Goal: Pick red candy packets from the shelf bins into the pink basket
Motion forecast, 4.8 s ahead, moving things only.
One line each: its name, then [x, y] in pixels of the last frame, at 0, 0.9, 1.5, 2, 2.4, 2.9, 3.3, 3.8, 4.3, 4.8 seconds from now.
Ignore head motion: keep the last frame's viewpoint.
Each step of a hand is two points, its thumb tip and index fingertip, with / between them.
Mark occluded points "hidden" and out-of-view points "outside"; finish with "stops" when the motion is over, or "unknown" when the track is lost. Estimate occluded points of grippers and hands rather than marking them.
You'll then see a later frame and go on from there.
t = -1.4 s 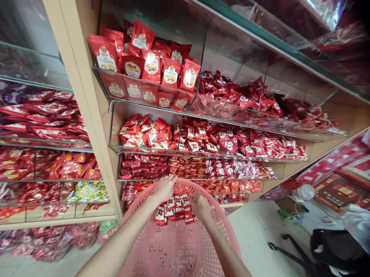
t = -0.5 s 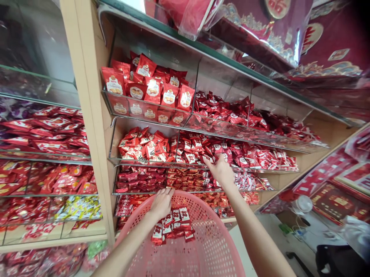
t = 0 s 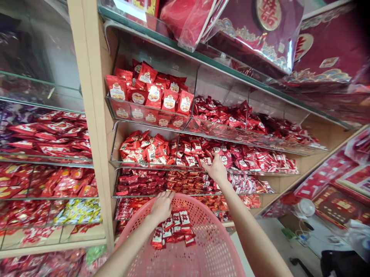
pink plastic basket: [179, 248] [180, 252] [178, 258] [177, 258] [179, 259] [181, 258] [180, 257] [180, 258] [180, 254] [180, 251]
red and white candy packet: hidden [209, 163] [166, 225] hidden hidden hidden hidden hidden hidden hidden
right hand: [203, 162]/[212, 154] [216, 163]/[218, 163] [165, 218]/[167, 219] [159, 218]/[155, 215] [158, 218]/[155, 214] [150, 248]/[152, 241] [152, 246]/[154, 238] [149, 245]/[152, 227] [151, 244]/[155, 224] [152, 240]/[150, 229]

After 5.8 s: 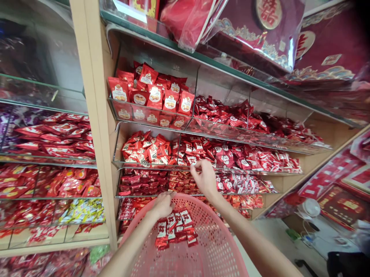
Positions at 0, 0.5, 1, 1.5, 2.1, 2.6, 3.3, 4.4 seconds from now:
pink plastic basket: [182, 248] [181, 246] [183, 251] [183, 255] [181, 256] [182, 256] [182, 251] [182, 251]
red and white candy packet: hidden hidden [206, 155] [205, 166] [182, 212] hidden hidden hidden
right hand: [193, 166]/[195, 168] [197, 148]/[203, 144] [204, 154]/[210, 150] [204, 166]/[210, 162] [182, 216]/[183, 211] [174, 219]/[180, 213] [197, 165]/[196, 163] [200, 170]/[196, 157]

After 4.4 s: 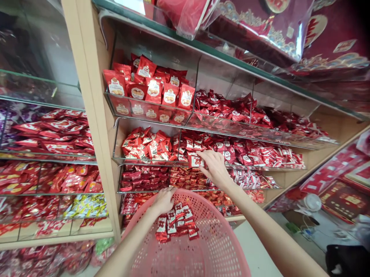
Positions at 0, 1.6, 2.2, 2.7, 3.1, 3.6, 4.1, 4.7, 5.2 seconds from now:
red and white candy packet: hidden hidden hidden [202, 150] [203, 160] [188, 204] [174, 221] hidden hidden
right hand: [201, 166]/[196, 152] [166, 222]/[161, 220] [194, 146]/[204, 141] [200, 152]/[205, 143] [205, 172]/[209, 162] [193, 214]/[191, 201] [183, 223]/[168, 215] [177, 218]/[163, 210] [176, 212]/[165, 207]

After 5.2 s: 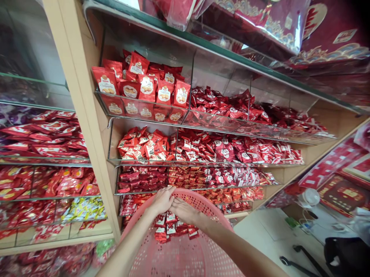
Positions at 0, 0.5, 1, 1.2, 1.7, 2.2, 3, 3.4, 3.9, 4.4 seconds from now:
red and white candy packet: hidden hidden hidden hidden hidden [212, 151] [212, 151] [204, 177] [189, 207] [186, 208]
right hand: [175, 213]/[164, 208] [161, 230]/[160, 214] [174, 214]/[179, 213] [204, 162]/[202, 161] [214, 152]/[215, 156] [210, 151]/[216, 150] [212, 154]/[215, 148] [203, 186]/[209, 176] [189, 211]/[191, 203] [184, 214]/[188, 205]

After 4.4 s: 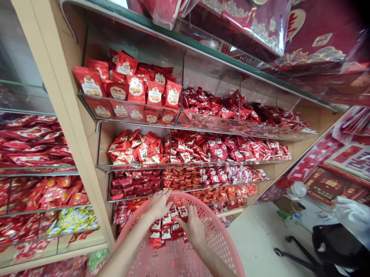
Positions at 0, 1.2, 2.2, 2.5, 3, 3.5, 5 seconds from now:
pink plastic basket: [177, 246] [188, 263] [205, 246] [212, 241] [219, 237] [219, 234] [205, 217]
left hand: [171, 202]/[172, 191] [169, 213]/[173, 200] [199, 190]/[193, 188] [203, 187]/[198, 186] [203, 185]/[198, 185] [204, 184]/[198, 184] [200, 184]/[196, 183]
right hand: [181, 217]/[185, 207] [188, 234]/[189, 223] [234, 204]/[236, 211] [236, 198]/[236, 204] [208, 214]/[203, 200] [203, 227]/[199, 209] [199, 147]/[197, 148]

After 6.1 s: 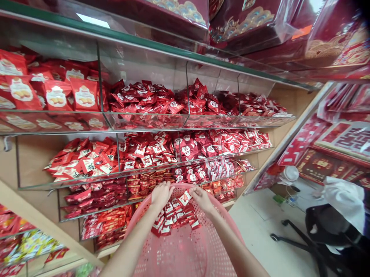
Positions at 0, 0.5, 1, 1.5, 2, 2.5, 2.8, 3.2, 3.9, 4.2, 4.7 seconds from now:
pink plastic basket: [182, 240] [182, 237] [180, 234] [183, 231] [184, 238] [182, 237] [183, 238] [184, 236] [183, 228] stops
red and white candy packet: [185, 199] [175, 194] hidden hidden hidden hidden hidden hidden hidden hidden hidden
red and white candy packet: hidden hidden hidden [156, 149] [177, 185] hidden hidden hidden hidden hidden hidden
right hand: [190, 190]/[190, 194] [175, 192]/[173, 191] [172, 183]/[171, 184] [160, 154]/[153, 147] [178, 193]/[171, 180] [158, 212]/[157, 209] [156, 219]/[157, 212] [153, 219]/[155, 219] [151, 154]/[154, 151] [154, 149]/[155, 148] [163, 140]/[161, 143]

